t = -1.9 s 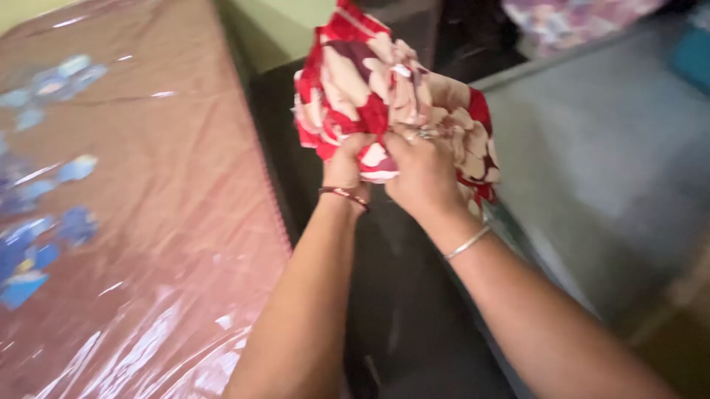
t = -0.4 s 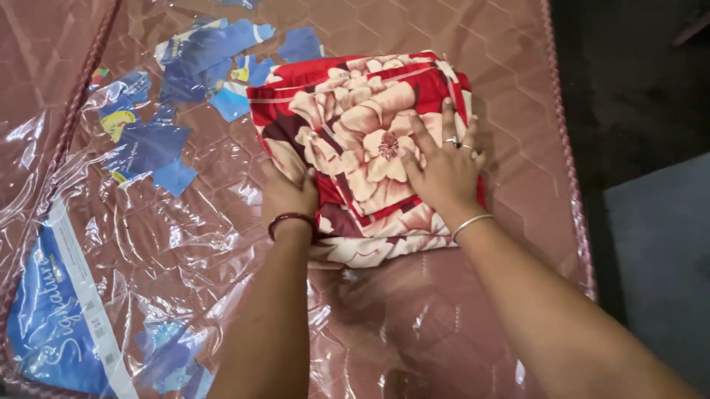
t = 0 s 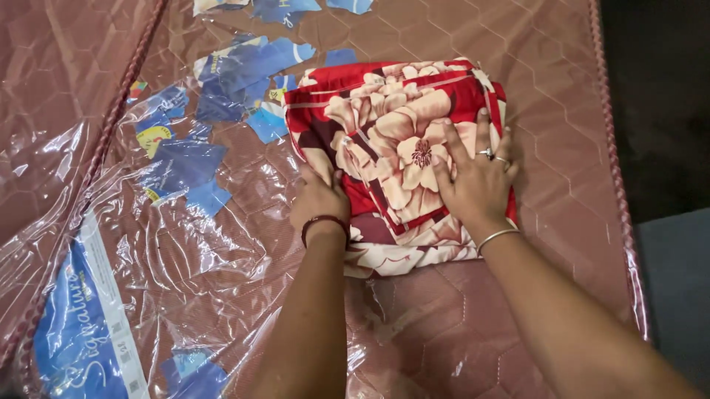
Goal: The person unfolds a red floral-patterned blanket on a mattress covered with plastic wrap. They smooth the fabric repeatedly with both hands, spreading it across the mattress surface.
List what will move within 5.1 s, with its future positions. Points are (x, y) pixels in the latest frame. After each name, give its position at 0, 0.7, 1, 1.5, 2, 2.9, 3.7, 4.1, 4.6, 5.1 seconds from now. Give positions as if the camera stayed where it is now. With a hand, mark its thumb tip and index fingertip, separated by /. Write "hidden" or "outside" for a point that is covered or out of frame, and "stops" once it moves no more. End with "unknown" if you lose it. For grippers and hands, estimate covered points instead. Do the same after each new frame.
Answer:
large red floral blanket: (397, 170) (392, 161) (395, 161) (393, 188) stops
small folded red floral pillowcases: (407, 155) (404, 153) (404, 152) (394, 148) (407, 135) (432, 153) (483, 203) (528, 162) outside outside
left hand: (340, 171)/(308, 173) (332, 163)/(303, 170) (333, 165)/(304, 171) (328, 170)/(303, 175) (378, 155)/(365, 131) (364, 168)/(357, 165) (387, 186)/(314, 180) (539, 234)/(524, 173) outside outside
right hand: (435, 160)/(447, 123) (431, 154)/(442, 118) (432, 155)/(443, 119) (357, 188)/(400, 122) (455, 143)/(452, 124) (429, 209)/(444, 168) (523, 193)/(531, 175) (543, 187)/(538, 166) outside outside

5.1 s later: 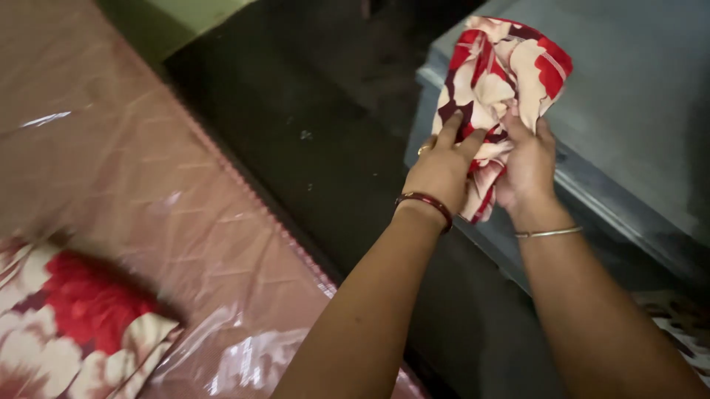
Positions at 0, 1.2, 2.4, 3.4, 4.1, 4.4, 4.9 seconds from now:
large red floral blanket: (67, 327) (67, 327) (67, 327) (52, 379) outside outside outside
small folded red floral pillowcases: (497, 105) (609, 108) hidden hidden hidden hidden hidden
left hand: (479, 174)/(484, 128) (582, 161)/(602, 120) (269, 219)/(244, 187) outside outside outside outside
right hand: (510, 110)/(509, 99) (603, 145)/(640, 105) (269, 215)/(261, 199) outside outside (79, 268)/(72, 253) (154, 275)/(149, 240)

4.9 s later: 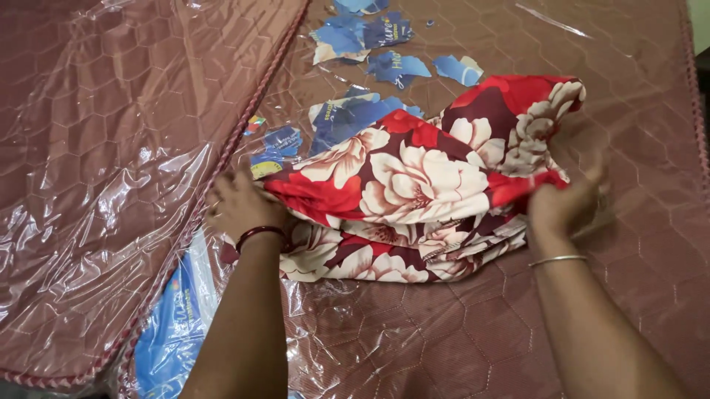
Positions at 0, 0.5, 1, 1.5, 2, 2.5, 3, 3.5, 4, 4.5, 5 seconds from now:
large red floral blanket: (410, 194) (408, 211) (415, 252) (445, 242) (433, 221) (362, 195) (353, 237) (303, 270) (329, 288) (339, 330) (348, 355)
left hand: (262, 199)/(238, 173) (292, 173)/(286, 161) (270, 180)/(261, 167) (266, 189)/(267, 184) (246, 200)/(244, 197) (78, 123)/(77, 136) (255, 135)/(249, 128) (375, 186)/(355, 171) (387, 151)/(395, 139) (376, 208)/(359, 195) (448, 260)/(435, 240)
right hand: (549, 181)/(588, 158) (456, 234)/(466, 174) (561, 161)/(551, 144) (581, 136)/(560, 137) (605, 96)/(603, 76) (704, 74)/(708, 47) (562, 162)/(545, 140) (544, 144)/(510, 123) (425, 239)/(478, 148) (464, 178)/(449, 160) (488, 179)/(473, 153)

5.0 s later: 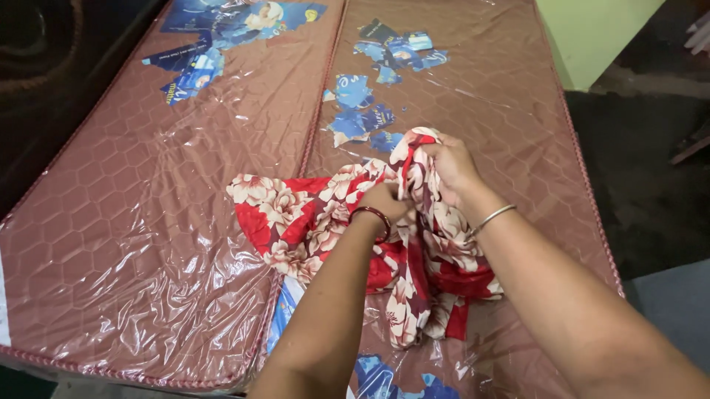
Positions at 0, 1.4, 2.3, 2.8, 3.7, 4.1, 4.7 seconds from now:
large red floral blanket: (383, 238) (379, 238) (379, 235) (382, 228) (389, 251) (396, 255) (393, 223)
left hand: (418, 206)/(408, 203) (362, 208)/(353, 200) (395, 164)/(400, 158) (371, 233)/(348, 205) (331, 193)/(336, 201) (366, 144)/(368, 141) (361, 221)/(353, 209)
right hand: (421, 147)/(411, 138) (431, 146)/(422, 142) (370, 215)/(370, 212) (412, 124)/(400, 117) (421, 162)/(413, 175) (396, 194)/(387, 187) (412, 111)/(407, 114)

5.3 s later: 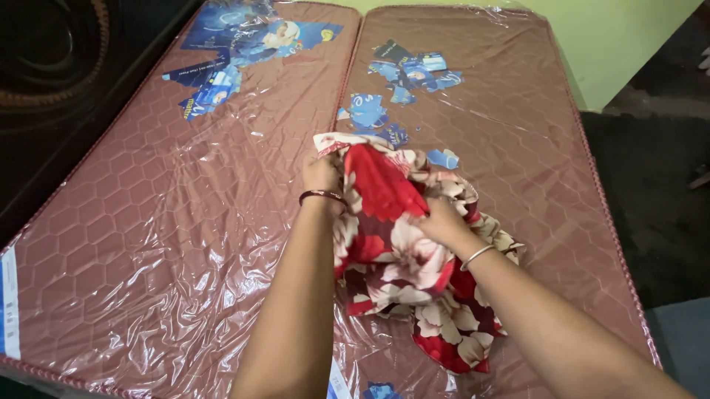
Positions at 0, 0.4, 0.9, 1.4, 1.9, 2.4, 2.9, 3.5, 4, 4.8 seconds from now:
large red floral blanket: (410, 249) (400, 267) (400, 261) (404, 258) (406, 255) (375, 248) (389, 259) (388, 256) (373, 248) (362, 258)
left hand: (337, 155)/(337, 159) (402, 223)/(357, 198) (332, 200)/(333, 197) (283, 195)/(298, 201) (332, 202)/(302, 194) (154, 182)/(163, 190) (315, 229)/(307, 235) (330, 211)/(328, 209) (251, 173)/(254, 179) (126, 232)/(137, 234)
right hand: (404, 219)/(416, 206) (389, 182)/(383, 186) (360, 212)/(359, 191) (365, 221)/(368, 223) (360, 228)/(356, 226) (443, 215)/(436, 212) (388, 218)/(383, 212) (339, 216)/(340, 210) (324, 229)/(325, 205) (418, 264)/(418, 257)

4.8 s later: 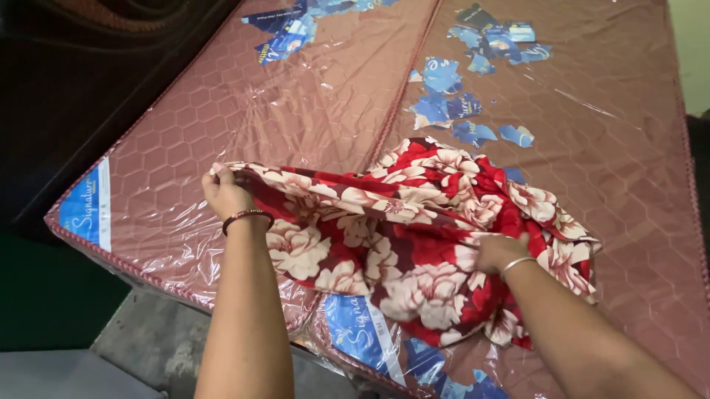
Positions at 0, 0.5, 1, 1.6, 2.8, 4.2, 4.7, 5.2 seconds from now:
large red floral blanket: (427, 238) (433, 248) (439, 252) (426, 253) (399, 250) (411, 228) (401, 244) (389, 250)
left hand: (218, 162)/(226, 166) (287, 185)/(267, 178) (341, 211)/(346, 193) (298, 185)/(309, 187) (340, 220)/(344, 219) (380, 278)/(380, 273) (370, 294)/(376, 298) (385, 303)/(364, 293)
right hand: (480, 258)/(480, 251) (423, 224)/(424, 227) (349, 213)/(340, 208) (430, 213)/(426, 205) (433, 271)/(439, 254) (454, 267)/(457, 253) (476, 261)/(492, 255) (471, 249)/(522, 234)

